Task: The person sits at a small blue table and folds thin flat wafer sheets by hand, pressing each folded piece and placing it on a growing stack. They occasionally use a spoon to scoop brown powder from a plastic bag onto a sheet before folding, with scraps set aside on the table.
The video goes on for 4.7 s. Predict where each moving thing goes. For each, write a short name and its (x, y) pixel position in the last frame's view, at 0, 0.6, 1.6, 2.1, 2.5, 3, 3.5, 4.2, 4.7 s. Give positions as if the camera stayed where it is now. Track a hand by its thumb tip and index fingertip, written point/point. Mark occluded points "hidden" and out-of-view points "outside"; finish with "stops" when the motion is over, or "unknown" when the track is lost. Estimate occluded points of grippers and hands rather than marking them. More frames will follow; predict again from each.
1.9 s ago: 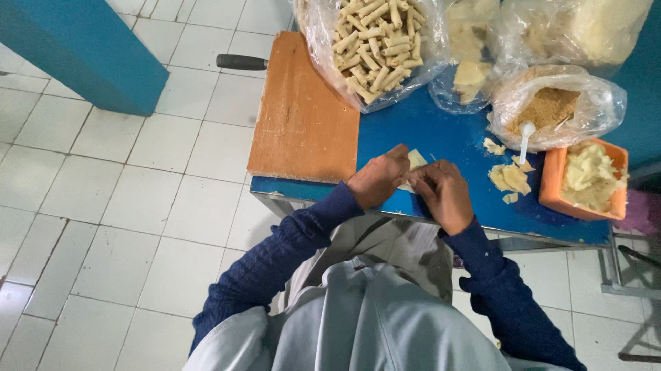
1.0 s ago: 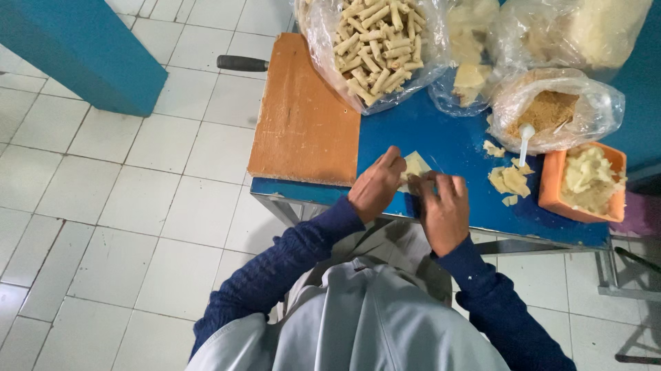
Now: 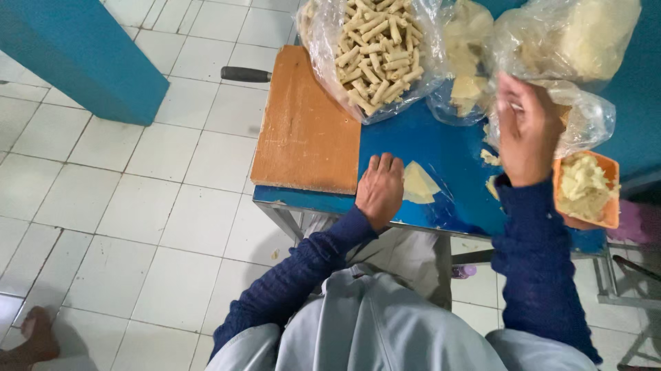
white plastic spoon: (521, 151) (521, 150) (527, 147) (469, 178) (426, 194) (454, 189) (535, 126) stops
left hand: (397, 177)/(397, 171) (406, 184)/(410, 175) (397, 198)/(399, 174) (393, 200)/(394, 181) (391, 193)/(389, 189) (395, 187)/(391, 187) (402, 210)/(403, 189) (402, 200)/(406, 188) (404, 212)/(406, 194)
right hand: (500, 105)/(505, 82) (524, 160)/(532, 150) (541, 157)/(536, 153) (493, 196)/(484, 183) (452, 208)/(442, 197) (482, 210)/(474, 195) (484, 173)/(480, 168) (427, 217)/(428, 206) (420, 203)/(421, 196)

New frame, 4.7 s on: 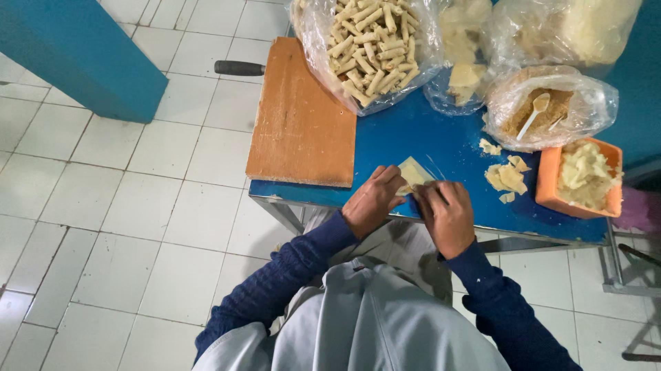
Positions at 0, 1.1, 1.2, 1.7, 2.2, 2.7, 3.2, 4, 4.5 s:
thin pale wafer sheet: (413, 175) (409, 173) (409, 173) (408, 175) (410, 174) (404, 172) (415, 162) (405, 161) hidden
left hand: (403, 204)/(404, 186) (394, 184)/(405, 174) (388, 182)/(404, 172) (395, 185)/(410, 176) (403, 177)/(403, 175) (390, 199)/(404, 179) (410, 182)/(417, 164) (400, 201)/(407, 186) (402, 182)/(395, 169)
right hand: (418, 194)/(420, 187) (412, 180)/(414, 177) (413, 179)/(413, 176) (413, 179)/(416, 177) (413, 181)/(416, 176) (425, 183)/(412, 163) (428, 179)/(410, 153) (427, 173)/(408, 152) (455, 73)/(458, 47)

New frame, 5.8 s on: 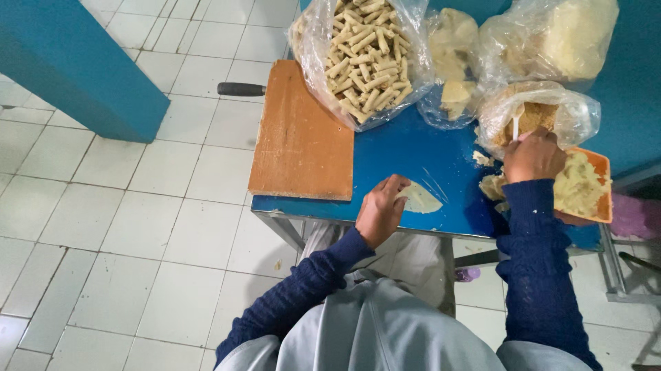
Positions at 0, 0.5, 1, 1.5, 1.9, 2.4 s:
white plastic spoon: (516, 124) (520, 142) (515, 145) (465, 195) (435, 202) (436, 198)
left hand: (403, 200)/(406, 184) (398, 200)/(403, 182) (391, 200)/(398, 179) (388, 202)/(393, 179) (398, 198)/(413, 187) (394, 200)/(406, 189)
right hand: (516, 140)/(528, 138) (528, 155)/(528, 150) (530, 157)/(526, 155) (490, 214)/(482, 205) (464, 212)/(454, 201) (472, 204)/(458, 195)

